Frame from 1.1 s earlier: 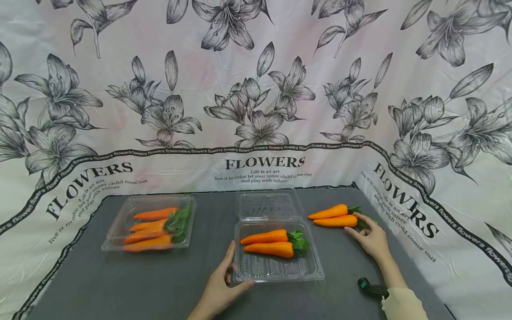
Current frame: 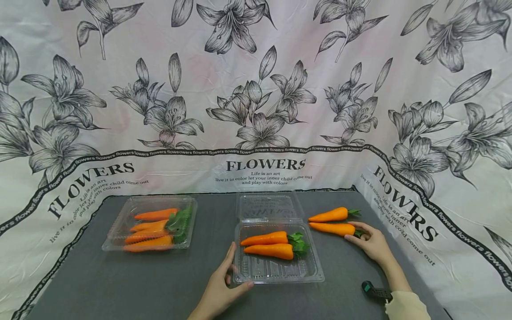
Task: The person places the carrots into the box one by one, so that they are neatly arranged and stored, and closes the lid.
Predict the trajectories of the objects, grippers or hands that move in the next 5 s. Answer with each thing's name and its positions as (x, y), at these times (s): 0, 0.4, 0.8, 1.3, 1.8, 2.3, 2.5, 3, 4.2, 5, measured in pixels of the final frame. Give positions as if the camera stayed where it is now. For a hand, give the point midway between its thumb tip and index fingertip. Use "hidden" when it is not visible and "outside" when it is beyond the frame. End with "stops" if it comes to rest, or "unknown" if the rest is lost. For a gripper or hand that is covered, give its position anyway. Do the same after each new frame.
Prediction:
orange carrot with green top: (337, 228) (340, 228) (340, 226) (331, 224) (311, 233) (289, 248) (282, 251) (276, 252) (272, 265) (273, 267)
right hand: (349, 229) (352, 228) (354, 228) (344, 226) (326, 234) (304, 246) (299, 248) (292, 251) (287, 264) (315, 228)

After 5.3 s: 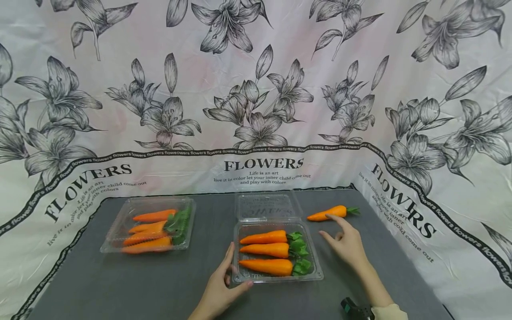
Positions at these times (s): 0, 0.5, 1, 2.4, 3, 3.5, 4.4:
orange carrot with green top: (332, 212) (332, 212) (331, 213) (323, 212) (325, 213) (327, 215) (311, 220)
right hand: (325, 223) (342, 214) (343, 209) (337, 212) (340, 213) (342, 215) (327, 222)

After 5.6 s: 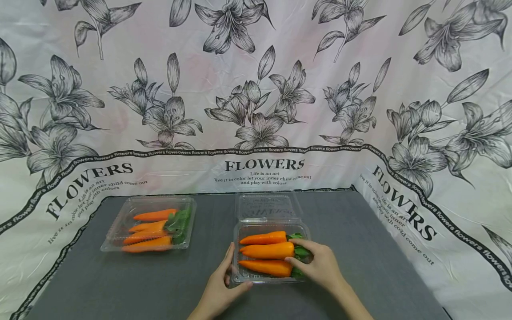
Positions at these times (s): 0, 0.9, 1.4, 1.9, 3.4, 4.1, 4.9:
left hand: (247, 258) (246, 257) (245, 257) (243, 256) (239, 220) stops
right hand: (291, 249) (283, 254) (286, 249) (306, 234) (304, 216) stops

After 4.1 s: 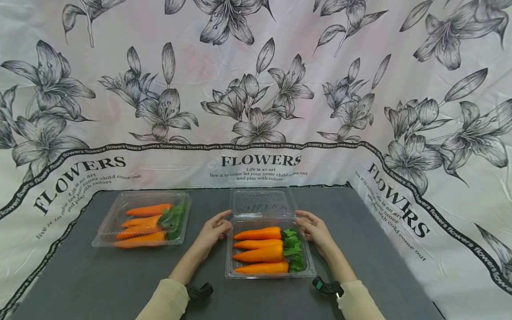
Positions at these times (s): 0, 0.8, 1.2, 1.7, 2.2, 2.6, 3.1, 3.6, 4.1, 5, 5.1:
right hand: (299, 214) (301, 214) (302, 215) (302, 216) (302, 218) (303, 218) (303, 218) (304, 217) (307, 227) (315, 254) (314, 256)

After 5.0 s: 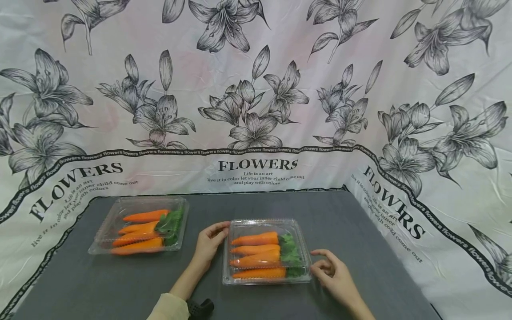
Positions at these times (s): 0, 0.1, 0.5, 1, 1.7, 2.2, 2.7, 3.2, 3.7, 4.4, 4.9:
left hand: (234, 226) (233, 226) (233, 225) (222, 233) (232, 257) (233, 261) (231, 259) (231, 260) (230, 259) (231, 259) (239, 257)

